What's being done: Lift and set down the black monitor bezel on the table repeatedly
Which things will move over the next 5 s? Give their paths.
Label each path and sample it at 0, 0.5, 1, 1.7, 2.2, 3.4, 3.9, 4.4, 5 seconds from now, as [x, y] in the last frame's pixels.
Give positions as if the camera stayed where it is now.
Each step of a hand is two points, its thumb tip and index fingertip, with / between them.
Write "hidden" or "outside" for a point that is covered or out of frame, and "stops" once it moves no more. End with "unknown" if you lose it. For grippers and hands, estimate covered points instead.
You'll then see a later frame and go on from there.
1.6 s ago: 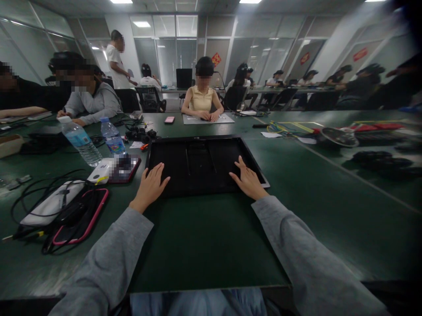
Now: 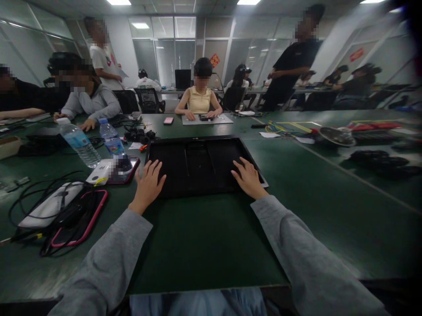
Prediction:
left hand: [164, 175]/[162, 163] [155, 173]/[143, 161] [154, 173]/[143, 162] [148, 173]/[143, 168] stops
right hand: [233, 172]/[233, 162] [249, 166]/[259, 155] [251, 166]/[255, 161] [252, 169]/[255, 164] stops

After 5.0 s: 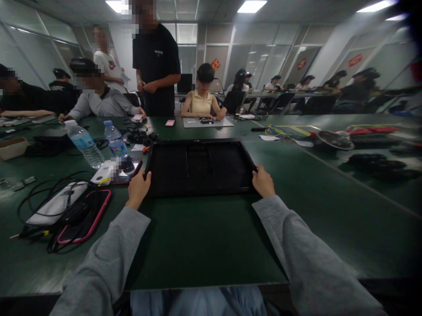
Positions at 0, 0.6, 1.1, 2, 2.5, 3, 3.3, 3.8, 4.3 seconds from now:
left hand: [150, 173]/[147, 170] [151, 173]/[145, 171] [150, 173]/[146, 170] [160, 172]/[155, 161] [172, 180]/[173, 173] stops
right hand: [255, 172]/[255, 167] [254, 172]/[254, 167] [253, 172]/[254, 167] [245, 171]/[249, 161] [232, 173]/[233, 163] [232, 174]/[233, 163] [232, 174]/[233, 162] [232, 173]/[233, 162] [226, 175]/[225, 162]

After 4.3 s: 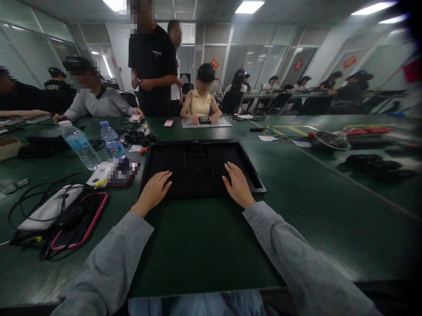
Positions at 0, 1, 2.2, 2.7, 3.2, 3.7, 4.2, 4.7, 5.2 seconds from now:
left hand: [171, 182]/[172, 174] [193, 192]/[192, 176] [155, 177]/[144, 167] [155, 176]/[145, 167] [162, 177]/[144, 167] [160, 177]/[144, 167] [158, 177]/[144, 167] [156, 176]/[145, 165] [164, 179]/[151, 163]
right hand: [225, 177]/[224, 164] [202, 188]/[203, 173] [246, 173]/[258, 162] [244, 173]/[254, 163] [236, 174]/[254, 160] [237, 175]/[252, 162] [239, 174]/[251, 162] stops

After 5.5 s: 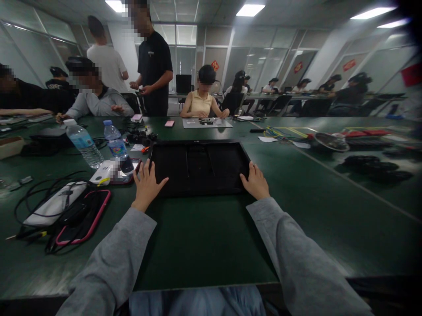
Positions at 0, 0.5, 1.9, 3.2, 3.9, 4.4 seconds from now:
left hand: [166, 176]/[153, 162] [166, 177]/[154, 162] [160, 178]/[156, 164] [165, 177]/[156, 165] [163, 174]/[157, 164] [169, 178]/[165, 166]
right hand: [242, 174]/[252, 163] [237, 174]/[252, 162] [243, 174]/[251, 162] [236, 174]/[251, 163] [240, 172]/[252, 161] [232, 174]/[241, 159]

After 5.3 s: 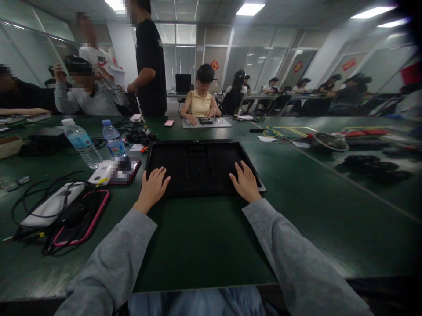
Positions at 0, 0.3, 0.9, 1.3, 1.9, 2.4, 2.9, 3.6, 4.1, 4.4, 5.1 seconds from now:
left hand: [168, 178]/[167, 169] [168, 178]/[167, 168] [168, 178]/[167, 169] [146, 166]/[124, 156] [196, 193]/[203, 184] [157, 167]/[150, 153] [179, 182]/[182, 169] [170, 174]/[165, 158] [169, 175]/[164, 159] [171, 178]/[171, 168] [156, 172]/[142, 160]
right hand: [231, 174]/[236, 164] [231, 174]/[240, 161] [232, 174]/[233, 165] [240, 167]/[261, 153] [274, 155]/[246, 157] [249, 165]/[268, 153] [251, 164]/[268, 151] [238, 169]/[254, 154] [238, 168]/[248, 154] [243, 172]/[251, 164] [216, 152]/[221, 139]

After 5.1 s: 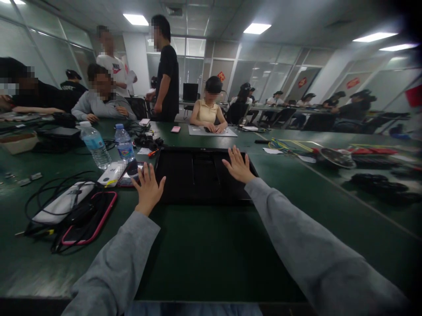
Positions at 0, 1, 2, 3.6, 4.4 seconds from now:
black monitor bezel frame: [205, 175] [205, 175] [202, 176] [334, 176] [236, 153]
black monitor back cover: [205, 177] [205, 177] [203, 179] [332, 186] [332, 186]
left hand: [165, 178]/[152, 164] [162, 179]/[154, 169] [155, 178]/[148, 171] [160, 180]/[156, 173] [160, 173]/[142, 163]
right hand: [224, 161]/[229, 150] [238, 151]/[245, 145] [251, 183]/[253, 173] unknown

